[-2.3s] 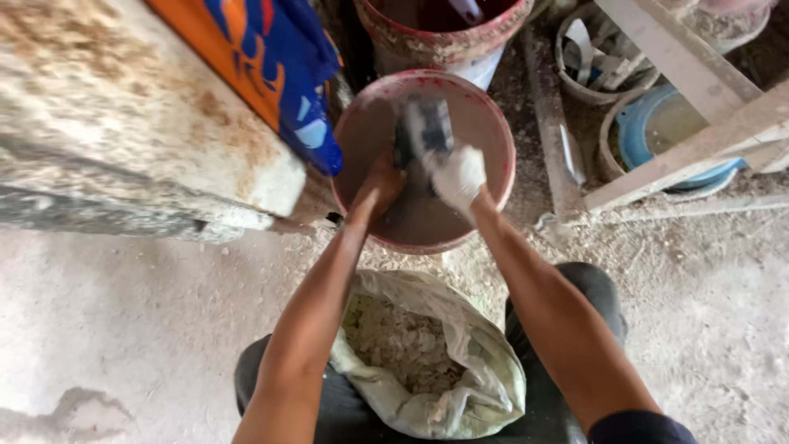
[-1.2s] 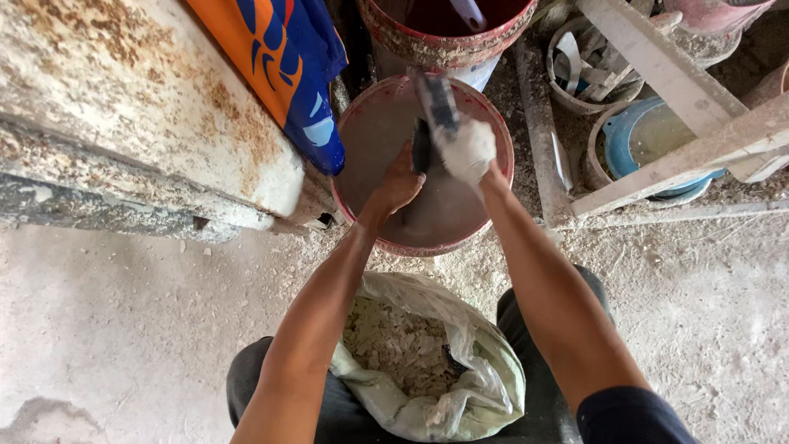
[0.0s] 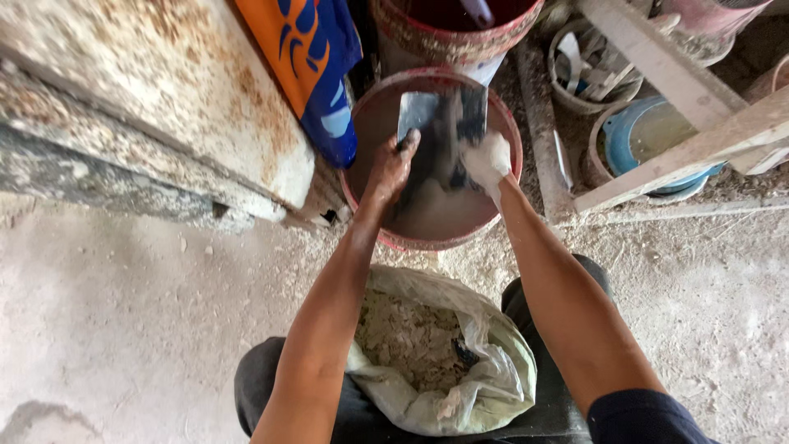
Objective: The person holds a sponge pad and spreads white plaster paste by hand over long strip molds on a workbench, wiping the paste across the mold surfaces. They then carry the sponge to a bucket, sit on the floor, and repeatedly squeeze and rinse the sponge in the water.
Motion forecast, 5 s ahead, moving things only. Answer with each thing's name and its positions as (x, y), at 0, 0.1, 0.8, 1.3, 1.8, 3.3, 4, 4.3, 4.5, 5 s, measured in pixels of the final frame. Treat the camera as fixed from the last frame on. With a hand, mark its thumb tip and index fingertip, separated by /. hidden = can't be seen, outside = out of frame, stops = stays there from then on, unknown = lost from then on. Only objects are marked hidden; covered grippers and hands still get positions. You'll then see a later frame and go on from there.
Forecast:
dark rectangular scraper plate: (422, 130) (420, 126) (427, 150) (420, 157) (412, 181) (398, 163) (416, 134) (405, 140) (407, 151) (430, 144)
dark plaster-streaked scraper plate: (469, 126) (465, 131) (437, 113) (453, 128) (432, 163) (421, 159) (453, 128) (430, 150) (419, 118) (473, 135)
left hand: (419, 123)/(420, 131) (419, 120)/(415, 126) (432, 155)/(423, 115) (422, 131)/(429, 129) (431, 150)/(430, 140) (408, 177)/(409, 145) (423, 148)/(415, 129) (416, 154)/(414, 133) (415, 161)/(421, 126) (423, 151)/(423, 123)
right hand: (450, 137)/(458, 138) (453, 149)/(466, 146) (445, 139)/(447, 126) (448, 157)/(451, 155) (435, 169)/(438, 173) (429, 178)/(428, 174) (440, 147)/(449, 157) (430, 175)/(438, 169) (425, 145)/(436, 149) (457, 146)/(463, 143)

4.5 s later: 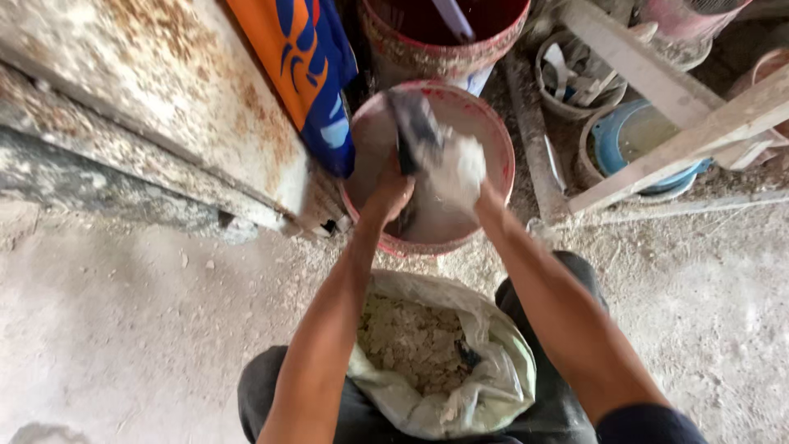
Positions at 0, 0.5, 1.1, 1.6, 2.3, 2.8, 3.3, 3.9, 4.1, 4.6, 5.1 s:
dark rectangular scraper plate: (406, 158) (428, 151) (404, 133) (403, 153) (380, 137) (367, 134) (387, 132) (389, 138) (386, 134) (390, 133) (379, 130)
dark plaster-streaked scraper plate: (417, 126) (469, 140) (451, 172) (448, 146) (415, 178) (417, 170) (432, 140) (445, 136) (414, 140) (434, 132) (415, 137)
left hand: (414, 168)/(419, 134) (421, 157)/(420, 131) (396, 143)/(396, 124) (374, 135)/(387, 132) (368, 140)/(375, 140) (345, 138)/(373, 141) (382, 125)/(393, 125) (390, 139)/(381, 124) (402, 159)/(389, 144) (391, 152)/(387, 144) (388, 154)/(377, 145)
right hand: (423, 152)/(434, 156) (454, 151)/(460, 149) (440, 173)/(450, 178) (431, 147)/(440, 146) (399, 191)/(411, 150) (427, 144)/(451, 120) (413, 180)/(412, 179) (449, 169)/(445, 158) (426, 166)/(428, 157) (429, 160)/(431, 147) (423, 166)/(425, 152)

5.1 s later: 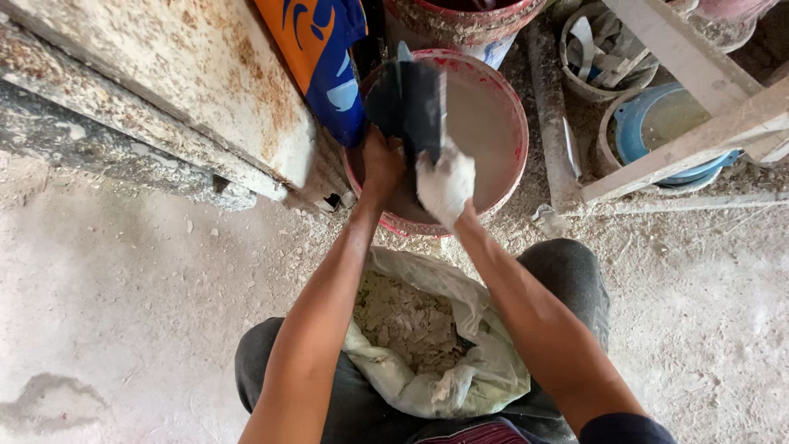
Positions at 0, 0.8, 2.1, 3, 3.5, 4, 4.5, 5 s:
dark rectangular scraper plate: (387, 104) (397, 110) (404, 164) (406, 149) (411, 140) (400, 170) (402, 125) (416, 130)
dark plaster-streaked scraper plate: (424, 113) (431, 126) (425, 130) (456, 116) (445, 121) (418, 132) (446, 115) (467, 123)
left hand: (395, 130)/(384, 120) (407, 139)/(391, 111) (406, 174)/(408, 155) (405, 158)/(400, 167) (404, 137)/(408, 120) (401, 161)/(410, 141) (401, 157)/(407, 127) (403, 150)/(404, 118)
right hand: (430, 144)/(433, 130) (439, 154)/(441, 134) (436, 164)/(437, 143) (444, 141)/(448, 118) (445, 147)/(452, 126) (431, 164)/(435, 143) (448, 133)/(455, 105) (457, 134)/(462, 122)

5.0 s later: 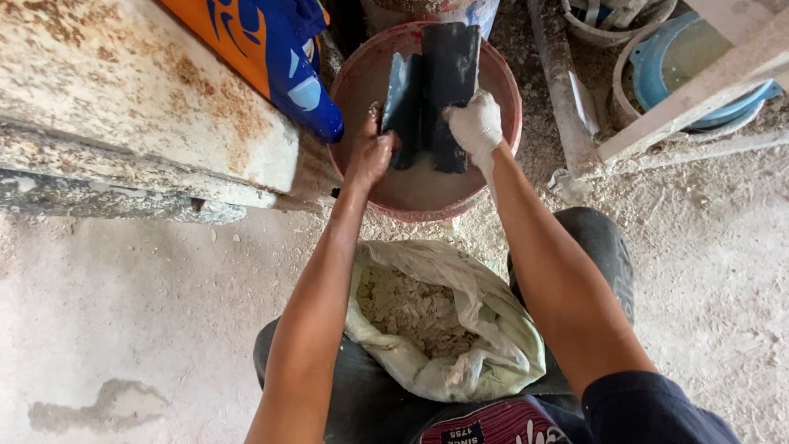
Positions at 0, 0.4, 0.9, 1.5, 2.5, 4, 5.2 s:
dark rectangular scraper plate: (402, 109) (385, 91) (422, 82) (409, 96) (392, 91) (389, 90) (391, 98)
dark plaster-streaked scraper plate: (450, 92) (426, 101) (443, 125) (457, 86) (435, 95) (435, 96) (440, 72)
left hand: (391, 131)/(388, 97) (385, 117)/(380, 86) (432, 107)/(413, 88) (408, 119)/(395, 100) (397, 120)/(399, 83) (390, 108)/(386, 99) (392, 113)/(386, 92)
right hand: (440, 106)/(446, 92) (426, 122)/(434, 101) (430, 128)/(428, 109) (455, 118)/(459, 93) (430, 104)/(439, 74) (423, 113)/(430, 98) (434, 85)/(440, 62)

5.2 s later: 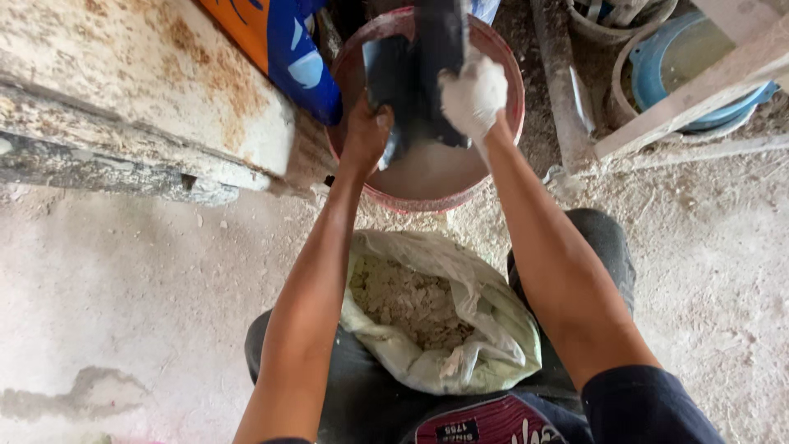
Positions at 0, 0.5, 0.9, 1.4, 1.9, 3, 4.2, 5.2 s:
dark rectangular scraper plate: (390, 89) (381, 107) (378, 143) (382, 112) (383, 124) (386, 103) (388, 114) (388, 88)
dark plaster-streaked scraper plate: (441, 64) (431, 86) (411, 83) (398, 105) (394, 102) (442, 82) (410, 78) (427, 92)
left hand: (390, 104)/(385, 83) (377, 87)/(365, 83) (380, 97)/(369, 71) (381, 118)/(376, 91) (392, 128)/(389, 102) (379, 108)/(372, 60) (390, 132)/(391, 80) (384, 93)/(383, 79)
right hand: (436, 77)/(442, 53) (428, 117)/(430, 103) (416, 110)/(415, 97) (406, 136)/(412, 106) (407, 123)/(403, 92) (431, 100)/(437, 81) (412, 112)/(410, 89) (431, 120)/(432, 98)

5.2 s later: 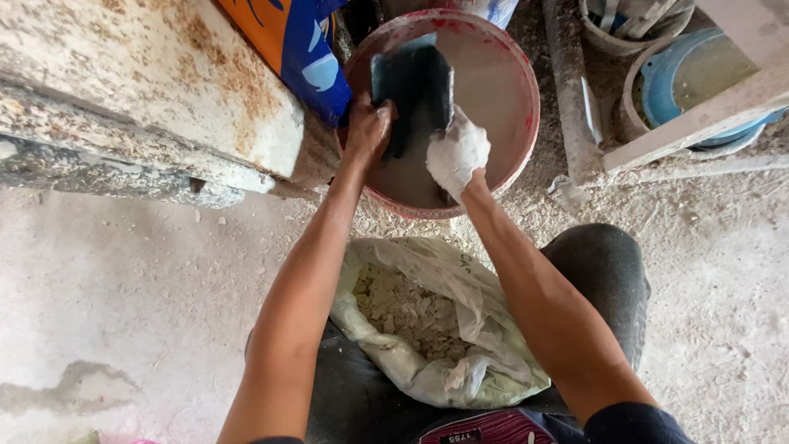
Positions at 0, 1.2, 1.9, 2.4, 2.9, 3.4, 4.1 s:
dark rectangular scraper plate: (397, 92) (448, 68) hidden hidden hidden hidden hidden
dark plaster-streaked scraper plate: (438, 99) (505, 13) hidden hidden hidden hidden hidden
left hand: (393, 97)/(393, 83) (438, 96)/(442, 66) (477, 125)/(466, 116) (469, 97)/(467, 90) (442, 97)/(447, 96) (456, 101)/(439, 99) (457, 59)/(426, 50)
right hand: (440, 127)/(442, 104) (511, 24)/outside (424, 113)/(426, 106) (427, 84)/(429, 88) (421, 86)/(432, 82) (413, 151)/(422, 149) (405, 77)/(413, 87)

